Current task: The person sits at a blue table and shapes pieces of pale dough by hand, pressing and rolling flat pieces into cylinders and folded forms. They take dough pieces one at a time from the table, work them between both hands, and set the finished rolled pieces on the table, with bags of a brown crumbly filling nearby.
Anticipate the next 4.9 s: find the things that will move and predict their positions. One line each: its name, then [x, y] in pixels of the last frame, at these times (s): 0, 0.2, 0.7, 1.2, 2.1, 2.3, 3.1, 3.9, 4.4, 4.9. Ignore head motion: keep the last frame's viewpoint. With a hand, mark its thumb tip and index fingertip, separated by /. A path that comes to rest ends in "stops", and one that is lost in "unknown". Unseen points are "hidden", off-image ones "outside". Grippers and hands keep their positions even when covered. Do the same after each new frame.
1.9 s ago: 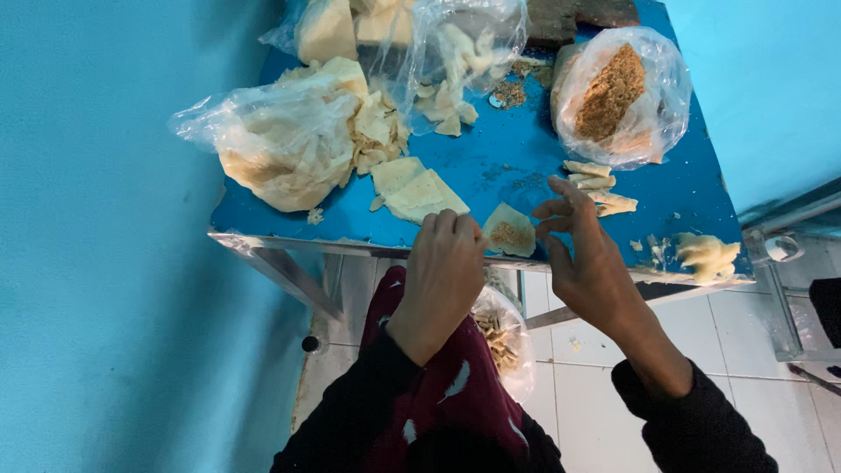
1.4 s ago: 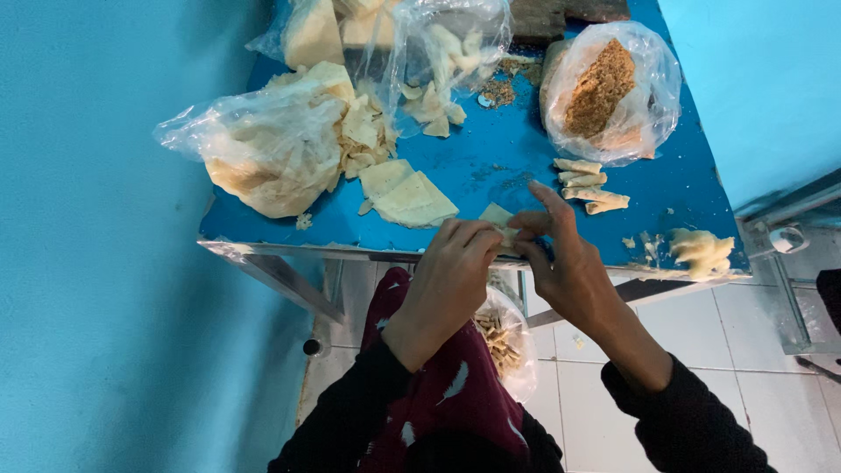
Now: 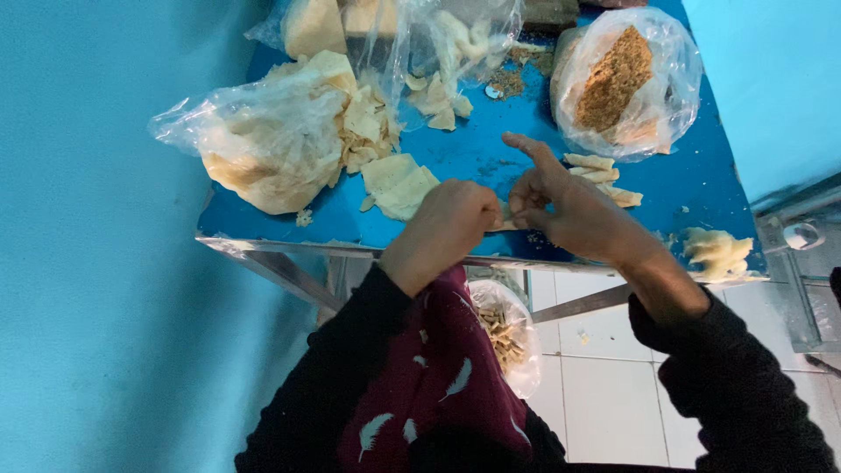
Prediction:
pale dough wrapper with brown filling: [506, 218] [501, 213] [506, 232] [493, 211] [504, 228] [501, 233] [504, 240] stops
left hand: [496, 213]/[495, 221] [492, 212]/[483, 207] [478, 249]/[482, 240] [508, 231]/[477, 182] [482, 234]/[496, 214] [496, 267]/[500, 234] [497, 269]/[493, 244] [495, 263]/[490, 249] [499, 253]/[495, 249] [494, 243]/[496, 243]
right hand: [519, 223]/[508, 138] [530, 223]/[515, 157] [523, 236]/[519, 174] [534, 253]/[506, 200] [522, 225]/[497, 170] [531, 246]/[513, 191] [513, 278]/[544, 197] [520, 266]/[521, 210] [519, 260]/[543, 173] [519, 251]/[536, 166]

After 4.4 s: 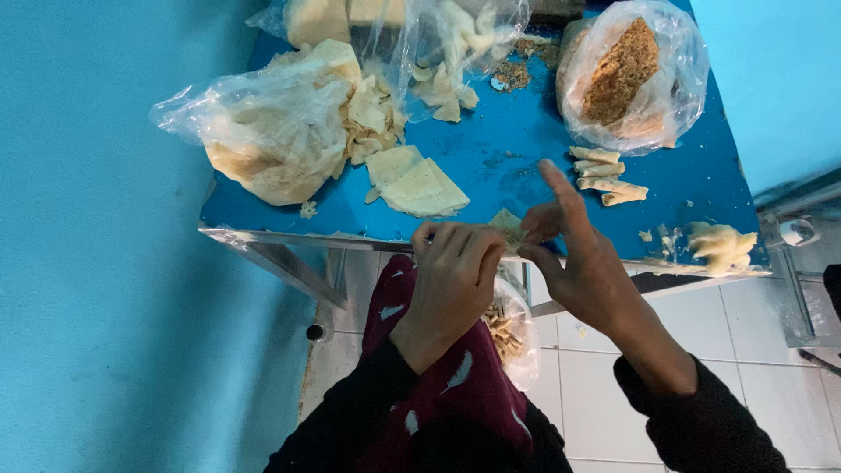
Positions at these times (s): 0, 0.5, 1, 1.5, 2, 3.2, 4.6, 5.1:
pale dough wrapper with brown filling: [509, 234] [508, 235] [508, 233] [504, 230] [507, 227] [604, 163] stops
fan-shaped pale dough sheet: [426, 189] [426, 189] [426, 189] [426, 189] [426, 189] [426, 189] [426, 189] [435, 204]
small pale dough scrap: [392, 164] [392, 164] [392, 164] [392, 164] [392, 164] [392, 164] hidden [424, 173]
left hand: [503, 247]/[499, 243] [497, 237]/[500, 237] [500, 248]/[495, 242] [492, 229]/[493, 232] [490, 229]/[488, 233] [495, 221]/[463, 161] [422, 188]/[417, 182] [428, 193]/[418, 161]
right hand: [522, 255]/[548, 167] [522, 245]/[541, 160] [520, 253]/[527, 186] [532, 237]/[514, 174] [537, 236]/[525, 174] [566, 230]/[515, 169] [518, 177]/[518, 111] [432, 196]/[413, 113]

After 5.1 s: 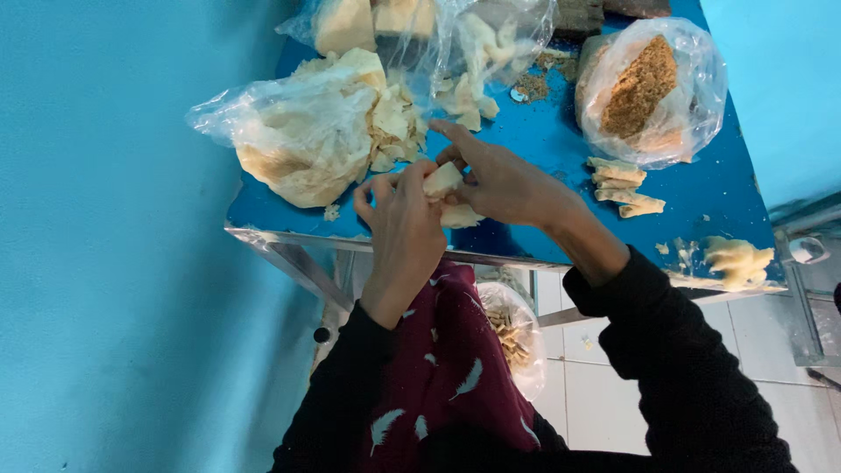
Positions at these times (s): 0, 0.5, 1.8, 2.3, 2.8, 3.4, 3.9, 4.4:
fan-shaped pale dough sheet: [457, 210] [529, 200] [532, 81] [514, 235] [515, 247] [521, 244] [519, 252] [517, 251]
small pale dough scrap: [442, 180] [414, 178] [411, 166] [401, 172] stops
left hand: [443, 200]/[435, 168] [411, 189]/[403, 165] [416, 182]/[402, 145] [483, 227]/[488, 235] [484, 244]/[499, 248] [504, 262]/[498, 256] [508, 267]/[500, 257] [500, 255]/[498, 256]
right hand: [447, 203]/[431, 121] [541, 195]/[510, 117] [513, 123]/[539, 54] [521, 214]/[560, 141] [525, 258]/[551, 205] [515, 266]/[557, 209] stops

